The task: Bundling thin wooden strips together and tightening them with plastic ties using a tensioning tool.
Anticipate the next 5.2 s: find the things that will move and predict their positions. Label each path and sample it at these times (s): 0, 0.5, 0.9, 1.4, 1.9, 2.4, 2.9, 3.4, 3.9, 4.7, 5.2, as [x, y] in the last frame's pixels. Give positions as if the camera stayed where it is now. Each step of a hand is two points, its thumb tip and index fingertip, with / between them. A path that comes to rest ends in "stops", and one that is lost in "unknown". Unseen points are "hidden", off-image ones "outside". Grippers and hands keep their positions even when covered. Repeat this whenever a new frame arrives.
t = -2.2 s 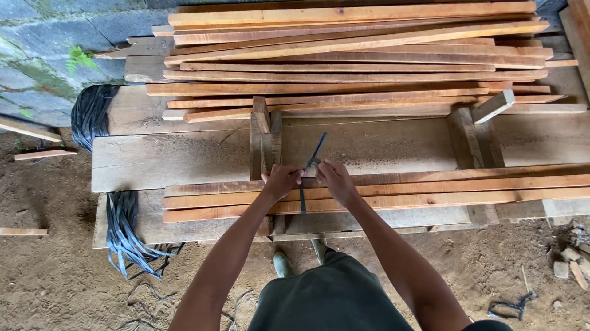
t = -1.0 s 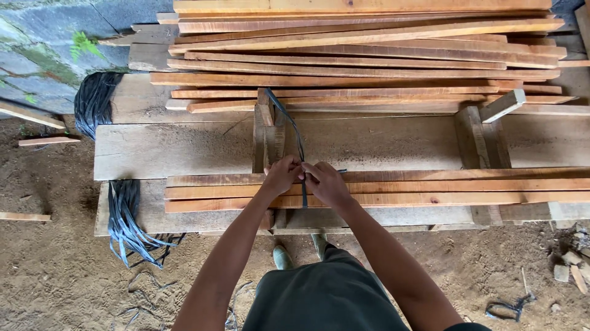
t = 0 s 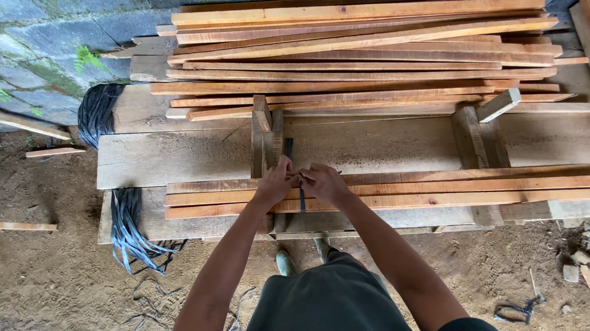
left hand: [298, 173]/[291, 170] [300, 175]/[292, 175] [296, 171]/[293, 170] [292, 175]/[292, 170] [302, 178]/[292, 174] [296, 174]/[292, 174] [299, 176]/[292, 182] [297, 168]/[295, 166] [295, 170]/[294, 174] [300, 178]/[297, 192] [296, 180]/[300, 182]
right hand: [301, 179]/[296, 167] [306, 174]/[298, 173] [303, 175]/[300, 174] [297, 173]/[298, 173] [298, 172]/[297, 172] [299, 170]/[300, 171] [302, 170]/[305, 168] [304, 166]/[304, 165] [306, 163]/[301, 161] [298, 155]/[302, 158] [305, 150]/[310, 155]

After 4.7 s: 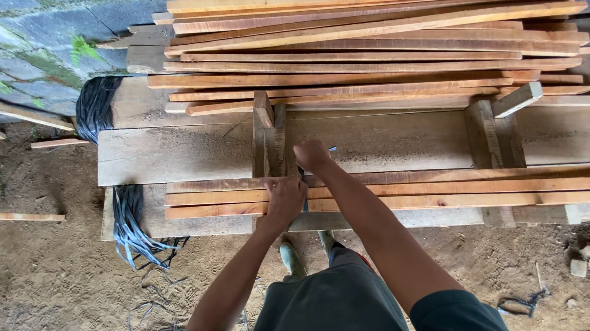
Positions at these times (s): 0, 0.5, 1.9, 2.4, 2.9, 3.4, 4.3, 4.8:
bundle of thin wooden strips: [390, 190] [390, 190] [386, 193] [389, 188] [377, 197] [368, 195] [380, 185] [375, 189]
black plastic tie: hidden hidden hidden hidden hidden hidden [116, 211] [129, 221]
left hand: [302, 179]/[299, 193] [299, 182]/[303, 183] [248, 181]/[241, 172] [257, 199]/[248, 174] [197, 216]/[191, 191] [179, 218]/[179, 198] [115, 204]/[121, 204] [128, 227]/[131, 222]
right hand: [301, 154]/[305, 157] [308, 149]/[313, 154] [317, 180]/[330, 184] [316, 181]/[336, 166] [233, 197]/[263, 204] [237, 203]/[260, 210] [238, 202]/[259, 206] [223, 207]/[241, 194]

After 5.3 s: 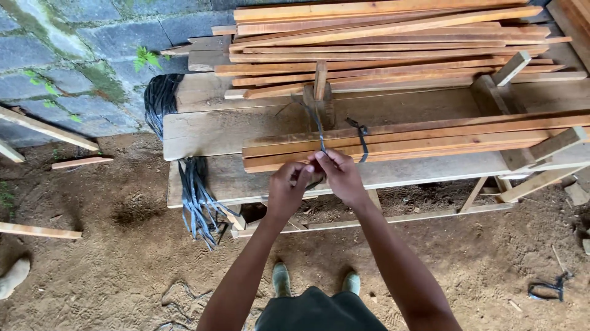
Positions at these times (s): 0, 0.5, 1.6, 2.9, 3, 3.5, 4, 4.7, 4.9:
black plastic tie: [322, 147] [395, 159] [418, 105] [506, 89] [508, 91] [509, 88] [530, 85] [490, 110] [489, 110]
left hand: [308, 168]/[307, 169] [375, 148]/[382, 147] [339, 88]/[345, 89] [513, 89]/[511, 87] [505, 90]/[504, 88] [466, 85]/[464, 86] [437, 81]/[440, 85] [496, 149]/[471, 118] [493, 147]/[471, 117]
right hand: [320, 152]/[310, 157] [424, 172]/[419, 179] [488, 120]/[477, 121] [536, 92]/[528, 94] [539, 93]/[533, 96] [527, 91]/[524, 91] [536, 89]/[533, 84] [496, 108]/[492, 110] [495, 107]/[493, 110]

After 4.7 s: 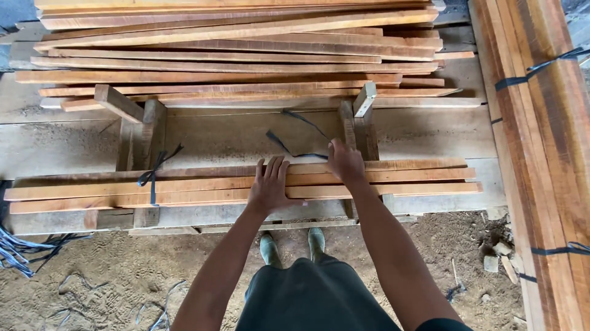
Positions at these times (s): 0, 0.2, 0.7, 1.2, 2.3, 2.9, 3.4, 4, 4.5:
black plastic tie: [328, 147] [328, 147] [325, 146] [325, 144] [328, 143] [318, 155] [305, 159] [319, 194] [339, 166]
left hand: [305, 204]/[287, 163] [303, 201]/[285, 163] [298, 202]/[286, 163] [297, 200]/[287, 161] [299, 203]/[307, 195] [320, 195]/[314, 194] [326, 187]/[324, 183] [321, 206]/[331, 201] [325, 207]/[329, 194]
right hand: [332, 147]/[333, 146] [332, 145]/[334, 146] [332, 148]/[333, 150] [332, 148]/[333, 149] [332, 140]/[329, 137] [328, 152]/[328, 157] [328, 154]/[332, 151] [335, 150]/[336, 154] [342, 178]/[342, 181]

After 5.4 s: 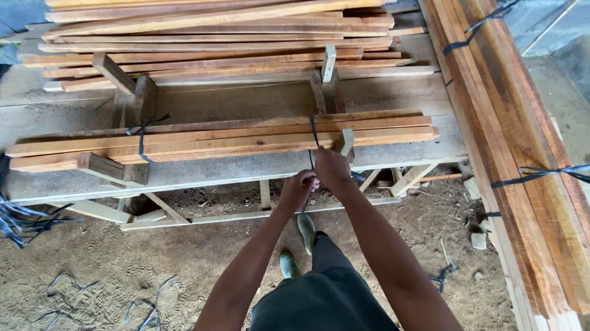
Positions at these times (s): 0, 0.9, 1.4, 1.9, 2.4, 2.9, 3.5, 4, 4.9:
black plastic tie: [314, 140] [302, 122] [308, 113] [308, 108] [304, 111] [304, 113] [302, 117] [305, 112] [308, 106]
left hand: [314, 179]/[316, 173] [297, 98]/[299, 99] [309, 107]/[309, 107] [307, 96]/[306, 106] [304, 99]/[301, 103] [314, 102]/[309, 100] [302, 99]/[303, 106] [300, 100]/[301, 118] [301, 88]/[302, 89]
right hand: [322, 161]/[322, 151] [313, 100]/[311, 94] [311, 77]/[313, 80] [314, 92]/[309, 94] [314, 95]/[307, 94] [312, 92]/[309, 99] [310, 99]/[307, 101] [312, 93]/[308, 88] [311, 97]/[311, 99]

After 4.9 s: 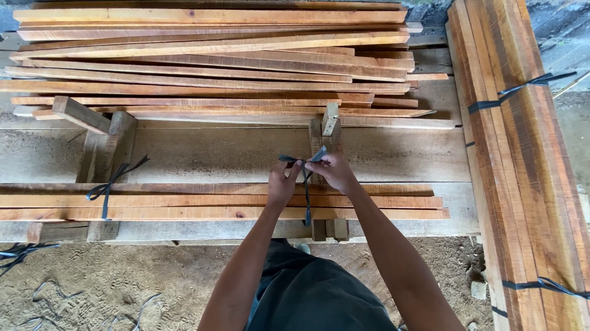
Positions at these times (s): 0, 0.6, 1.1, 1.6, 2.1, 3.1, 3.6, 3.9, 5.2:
black plastic tie: [305, 177] [304, 175] [301, 173] [309, 177] [305, 179] [306, 186] [306, 181] [304, 182] [297, 186]
left hand: [299, 159]/[300, 155] [295, 162]/[299, 159] [296, 150]/[298, 166] [304, 163]/[302, 172] [297, 159]/[300, 164] [294, 189]/[298, 195] [295, 152]/[300, 157] [290, 156]/[299, 164] [292, 185]/[298, 197]
right hand: [309, 166]/[310, 166] [304, 162]/[304, 157] [305, 146]/[302, 152] [319, 152]/[316, 159] [307, 161]/[306, 160] [306, 156]/[302, 164] [317, 144]/[311, 150] [321, 144]/[320, 152] [285, 159]/[288, 167]

